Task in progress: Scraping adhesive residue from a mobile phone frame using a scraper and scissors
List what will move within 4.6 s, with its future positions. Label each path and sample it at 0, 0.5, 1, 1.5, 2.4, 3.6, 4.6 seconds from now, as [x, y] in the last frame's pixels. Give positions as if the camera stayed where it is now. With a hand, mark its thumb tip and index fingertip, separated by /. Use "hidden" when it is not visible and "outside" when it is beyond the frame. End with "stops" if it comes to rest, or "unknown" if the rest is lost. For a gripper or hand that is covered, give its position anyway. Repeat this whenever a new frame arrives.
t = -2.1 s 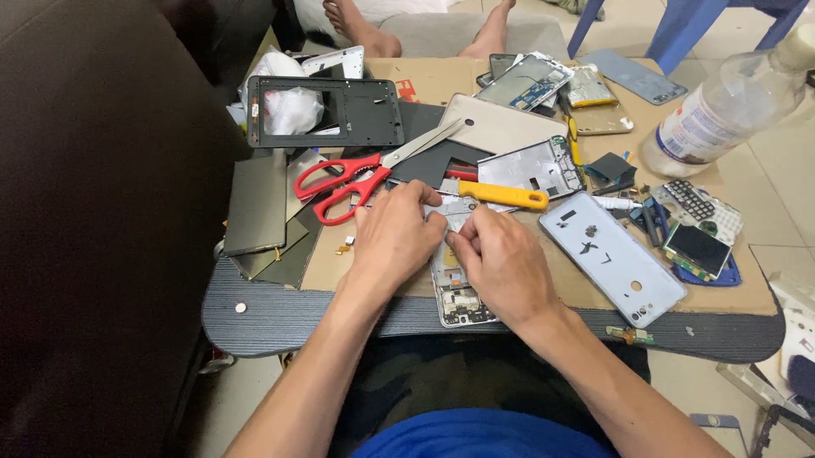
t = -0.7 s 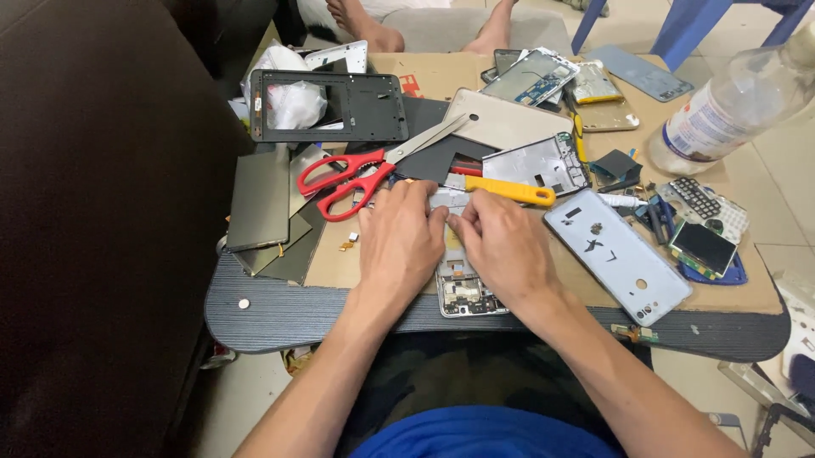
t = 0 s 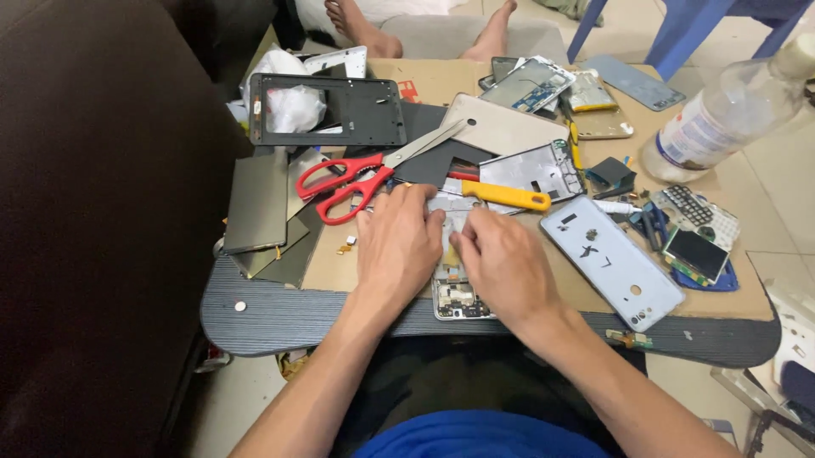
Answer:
small yellowish scraper blade: [452, 253] [453, 237] [454, 234] hidden hidden [456, 231] [460, 232]
right hand: [457, 233]/[470, 247] [463, 219]/[466, 229] [465, 226]/[461, 221] [460, 248]/[446, 239] [487, 263]/[462, 240] [471, 249]/[455, 241] [464, 245]/[466, 245]

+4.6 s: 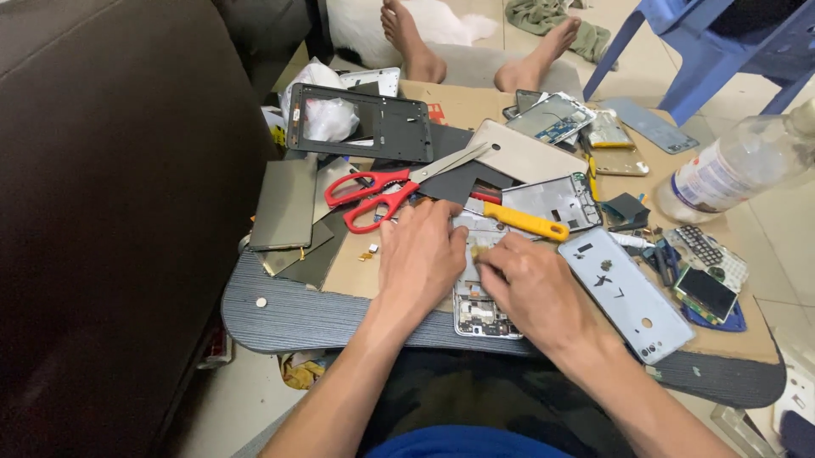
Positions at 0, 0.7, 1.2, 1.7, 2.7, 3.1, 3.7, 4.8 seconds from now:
small yellowish scraper blade: [478, 252] [478, 252] [478, 255] [480, 254] [482, 260] [478, 245] [482, 258] [487, 266]
right hand: [481, 265]/[482, 265] [476, 262]/[479, 268] [480, 270]/[476, 274] [489, 285]/[482, 273] [489, 281]/[481, 282] [486, 262]/[478, 260] [486, 277]/[482, 275] [489, 285]/[490, 287]

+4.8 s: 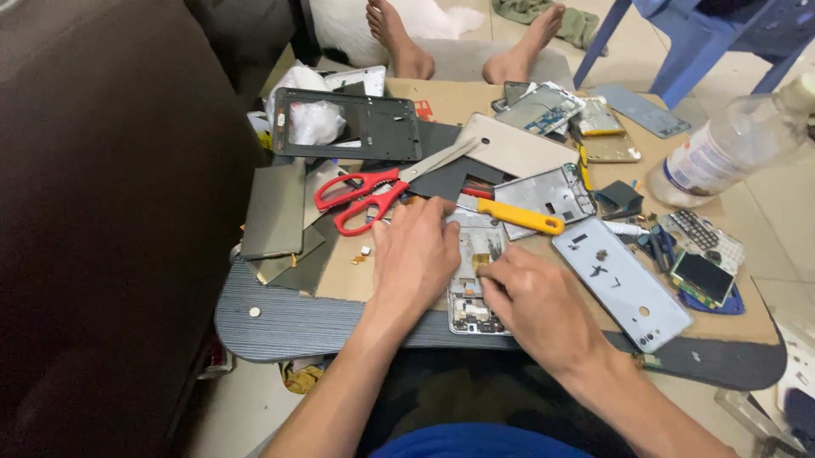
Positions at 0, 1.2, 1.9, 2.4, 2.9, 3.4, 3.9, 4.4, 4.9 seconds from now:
small yellowish scraper blade: [480, 261] hidden [491, 242] [489, 238] [492, 228] [487, 234] [495, 228] [502, 227] [486, 220]
left hand: [452, 227]/[449, 212] [454, 228]/[449, 211] [453, 225]/[447, 208] [453, 222]/[449, 201] [454, 223]/[449, 202] [469, 235]/[442, 206] [485, 243]/[492, 223] [498, 242]/[502, 219] [484, 231]/[486, 214]
right hand: [482, 280]/[484, 282] [472, 242]/[470, 245] [490, 256]/[495, 263] [490, 246]/[491, 255] [501, 237]/[496, 236] [502, 241]/[495, 239] [505, 236]/[508, 228] [521, 240]/[509, 232] [499, 248]/[523, 228]

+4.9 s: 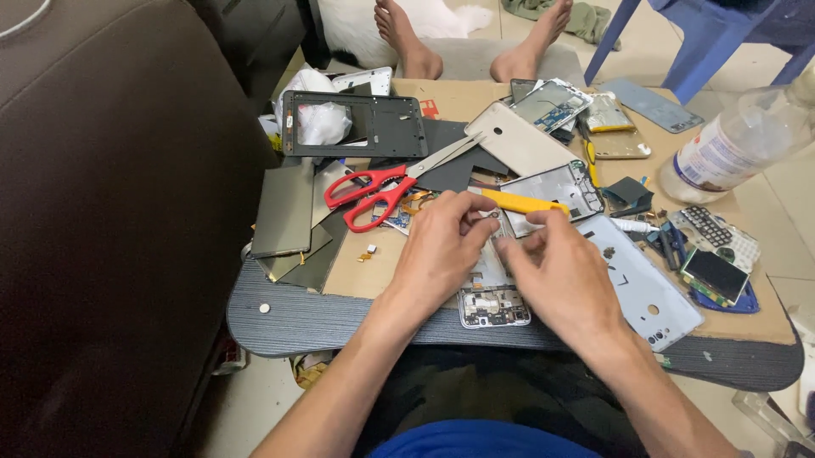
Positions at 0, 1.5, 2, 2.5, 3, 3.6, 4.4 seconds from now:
silver phone frame with circuit board: [492, 267] [525, 245] [527, 240] [520, 241] stops
small yellowish scraper blade: [492, 215] [528, 210] [546, 241] [537, 236] [530, 221] [541, 247] [538, 261]
left hand: [489, 226]/[491, 210] [515, 220]/[523, 216] [534, 249]/[543, 247] [522, 238]/[533, 241] [520, 228]/[527, 226] [530, 259]/[535, 255] [525, 262]/[521, 261]
right hand: [504, 243]/[529, 223] [550, 191]/[501, 204] [576, 175]/[485, 189] [580, 189]/[489, 195] [556, 193]/[492, 204] [546, 178]/[484, 193] [564, 175]/[489, 198]

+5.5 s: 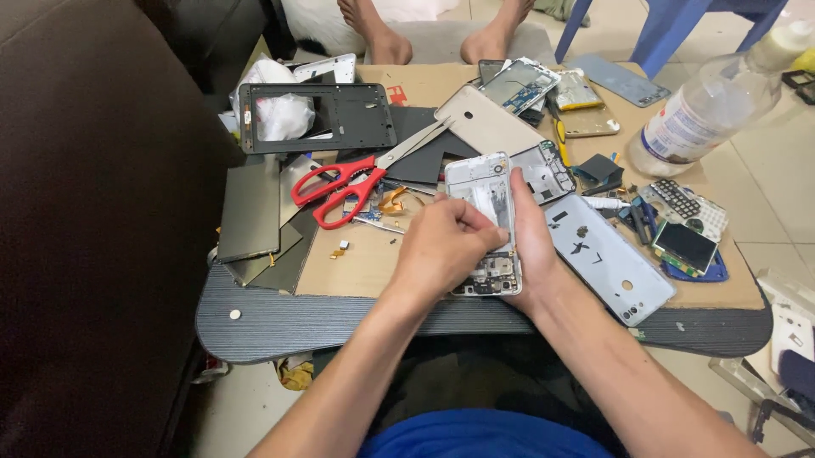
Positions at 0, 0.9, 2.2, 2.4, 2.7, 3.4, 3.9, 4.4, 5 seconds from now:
small yellowish scraper blade: [506, 232] [506, 224] [507, 223] [502, 245] [507, 228] [502, 238] [505, 227] [500, 216] [505, 233]
left hand: [497, 240]/[488, 241] [497, 232]/[488, 235] [499, 229]/[491, 232] [494, 243]/[490, 243] [498, 239]/[490, 240] [496, 244]/[486, 241] [497, 232]/[489, 235] [492, 222]/[484, 224] [496, 238]/[491, 239]

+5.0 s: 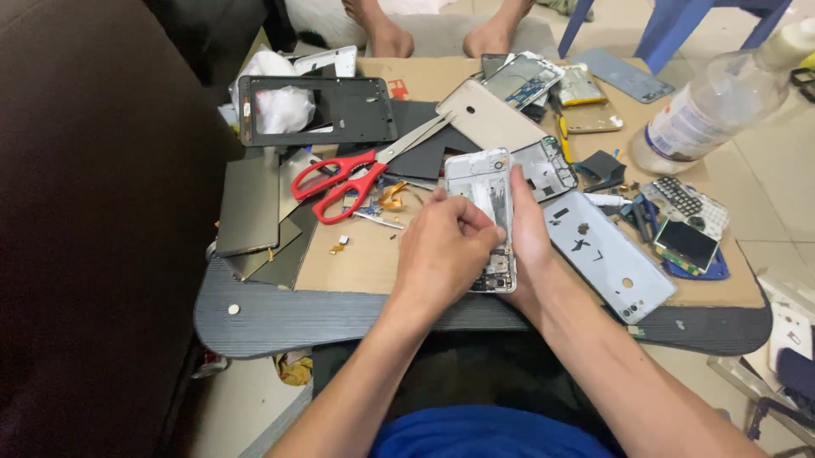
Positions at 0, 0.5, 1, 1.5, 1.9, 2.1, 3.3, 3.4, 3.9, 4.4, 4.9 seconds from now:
small yellowish scraper blade: [502, 232] [494, 197] [495, 213] [496, 218] [489, 213] [493, 236] [498, 221] [496, 223] [482, 193] [496, 206] [485, 206]
left hand: [493, 236]/[488, 237] [488, 203]/[480, 206] [489, 219]/[481, 219] [491, 224]/[481, 226] [482, 223]/[475, 224] [484, 243]/[475, 243] [484, 231]/[495, 226] [486, 235]/[496, 223] [476, 213]/[482, 209] [489, 217]/[498, 216] [488, 219]/[486, 199]
right hand: [526, 157]/[449, 183] [516, 176]/[460, 188] [515, 168]/[458, 192] [516, 164]/[460, 198] [505, 172]/[454, 192] [512, 155]/[445, 179] [528, 165]/[462, 195] [521, 165]/[458, 194] [519, 164]/[461, 193] [521, 155]/[454, 183] [513, 165]/[464, 195]

